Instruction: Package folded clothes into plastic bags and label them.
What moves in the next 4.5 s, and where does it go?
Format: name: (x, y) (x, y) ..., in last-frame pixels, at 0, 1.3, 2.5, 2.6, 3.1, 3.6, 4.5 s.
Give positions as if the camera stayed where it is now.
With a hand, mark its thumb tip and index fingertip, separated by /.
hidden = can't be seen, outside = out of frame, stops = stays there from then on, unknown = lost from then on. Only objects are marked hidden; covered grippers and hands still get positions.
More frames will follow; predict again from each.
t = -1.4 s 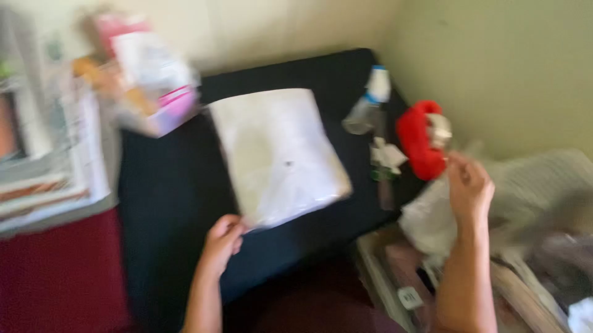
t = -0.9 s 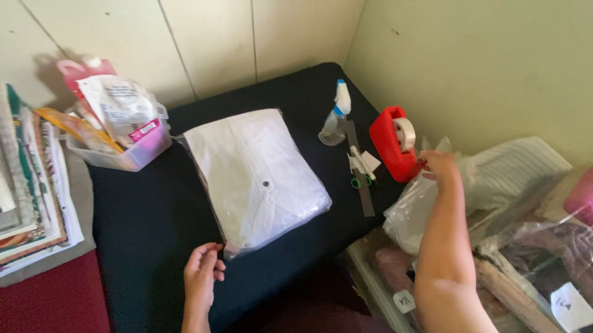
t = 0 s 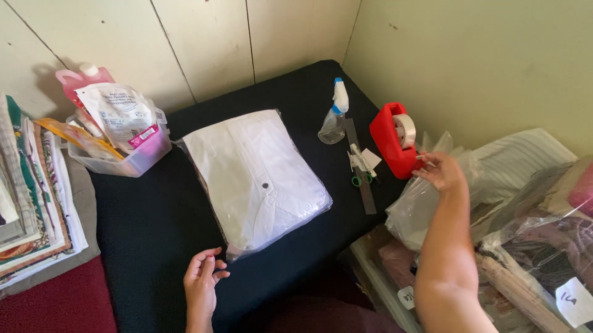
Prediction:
left hand: (210, 255)/(217, 250) (215, 258)/(215, 252) (229, 252)/(229, 253) (228, 252)/(229, 252) (230, 254)/(225, 239) (233, 249)/(229, 241) (225, 250)/(220, 250)
right hand: (430, 154)/(425, 153) (335, 184)/(331, 177) (232, 253)/(208, 238) (226, 250)/(205, 241) (202, 237)/(194, 230) (219, 243)/(215, 239) (223, 244)/(213, 243)

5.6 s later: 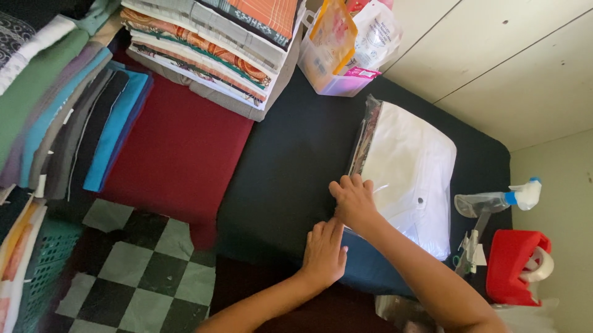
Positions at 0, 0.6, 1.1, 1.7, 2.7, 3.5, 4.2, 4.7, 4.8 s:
plastic-bagged stack of folded clothes with white garment on top: (402, 177) (402, 177) (402, 177) (402, 177) (402, 177) (402, 177) (402, 177) (397, 193) (392, 196)
left hand: (345, 251)/(342, 222) (346, 251)/(342, 216) (345, 252)/(342, 220) (345, 242)/(340, 216) (342, 214)/(330, 201) (336, 246)/(333, 199) (322, 235)/(329, 196) (368, 220)/(346, 192) (368, 224)/(347, 197)
right hand: (340, 207)/(335, 194) (337, 210)/(335, 195) (341, 203)/(336, 188) (338, 192)/(338, 180) (475, 285)/(475, 286) (429, 282)/(439, 265) (440, 274)/(438, 254) (455, 250)/(443, 237) (448, 243)/(436, 232)

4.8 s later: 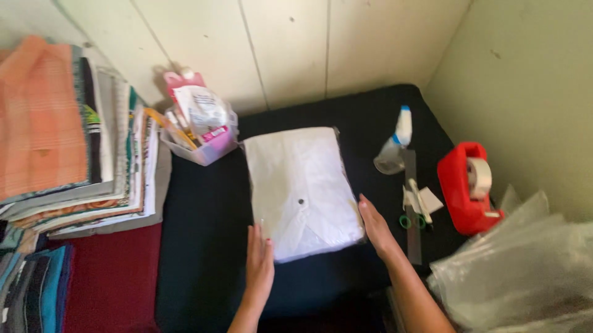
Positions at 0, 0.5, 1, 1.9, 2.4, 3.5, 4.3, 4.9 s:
plastic-bagged stack of folded clothes with white garment on top: (302, 193) (287, 202) (287, 202) (293, 218) (292, 198) (285, 184) (286, 182) (283, 186)
left hand: (270, 237)/(255, 223) (206, 254)/(199, 247) (230, 238)/(231, 228) (237, 221)/(237, 214) (247, 195)/(246, 184) (247, 257)/(242, 262) (254, 258)/(247, 236) (346, 220)/(359, 195)
right hand: (362, 202)/(359, 195) (343, 238)/(345, 224) (341, 162)/(345, 168) (344, 198)/(345, 190) (339, 194)/(345, 185) (364, 221)/(370, 221) (361, 226)/(367, 217) (362, 222)/(367, 222)

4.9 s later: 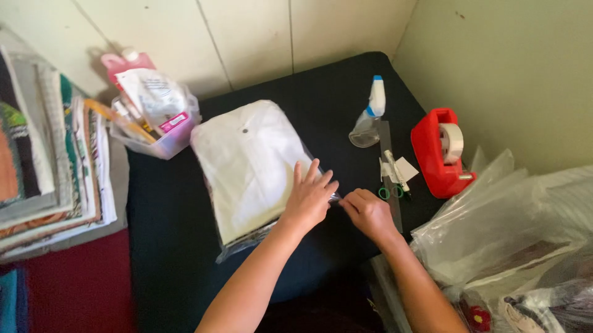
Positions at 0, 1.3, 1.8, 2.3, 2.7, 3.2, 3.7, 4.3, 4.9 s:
clear plastic ruler: (390, 176) (401, 177) (310, 176) (321, 174) (328, 175) (327, 184) (322, 189) (324, 186) (320, 180)
left hand: (326, 203)/(337, 176) (328, 200)/(336, 203) (338, 194)/(332, 185) (335, 178)/(329, 173) (340, 174)/(335, 177) (342, 183)/(332, 180) (329, 196)/(326, 198) (331, 194)/(328, 190) (330, 194)/(325, 195)
right hand: (342, 203)/(347, 202) (394, 212)/(395, 207) (330, 231)/(338, 218) (336, 205)/(340, 197) (333, 209)/(336, 204) (333, 213)/(333, 207) (333, 211)/(336, 206) (328, 213)/(331, 209) (330, 220)/(334, 218)

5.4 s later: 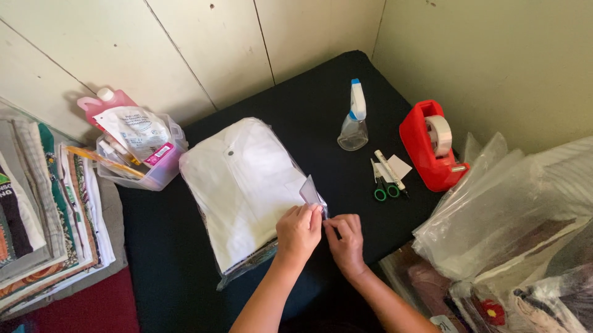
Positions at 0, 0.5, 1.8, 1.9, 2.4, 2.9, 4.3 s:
right hand: (326, 224)/(329, 222) (394, 187)/(399, 185) (464, 167)/(460, 167) (463, 169)/(459, 169) (458, 175)/(456, 176) (444, 184)/(442, 182) (330, 222)/(331, 226)

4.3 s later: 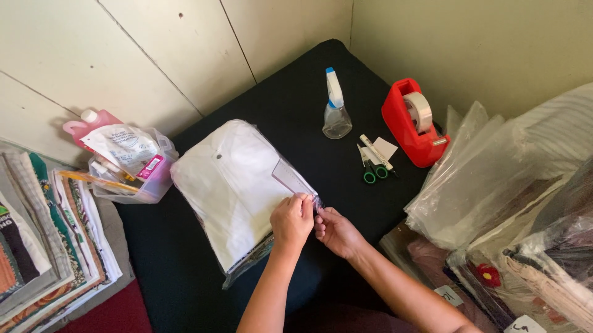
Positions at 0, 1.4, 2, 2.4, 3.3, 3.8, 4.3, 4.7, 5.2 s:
clear plastic ruler: (296, 187) (299, 187) (298, 187) (296, 184) (297, 181) (298, 183) (296, 182) (295, 180) (257, 183)
left hand: (310, 196)/(306, 199) (310, 196)/(307, 197) (309, 196)/(307, 197) (309, 196)/(306, 198) (309, 196)/(306, 198) (309, 196)/(306, 197) (308, 195)/(305, 196) (308, 195)/(305, 196) (283, 197)/(282, 201)
right hand: (321, 209)/(323, 213) (313, 212)/(317, 214) (312, 211)/(316, 216) (308, 215)/(315, 217) (317, 209)/(319, 217) (313, 210)/(314, 218) (312, 216)/(316, 217) (308, 217)/(314, 218) (319, 219)/(324, 220)

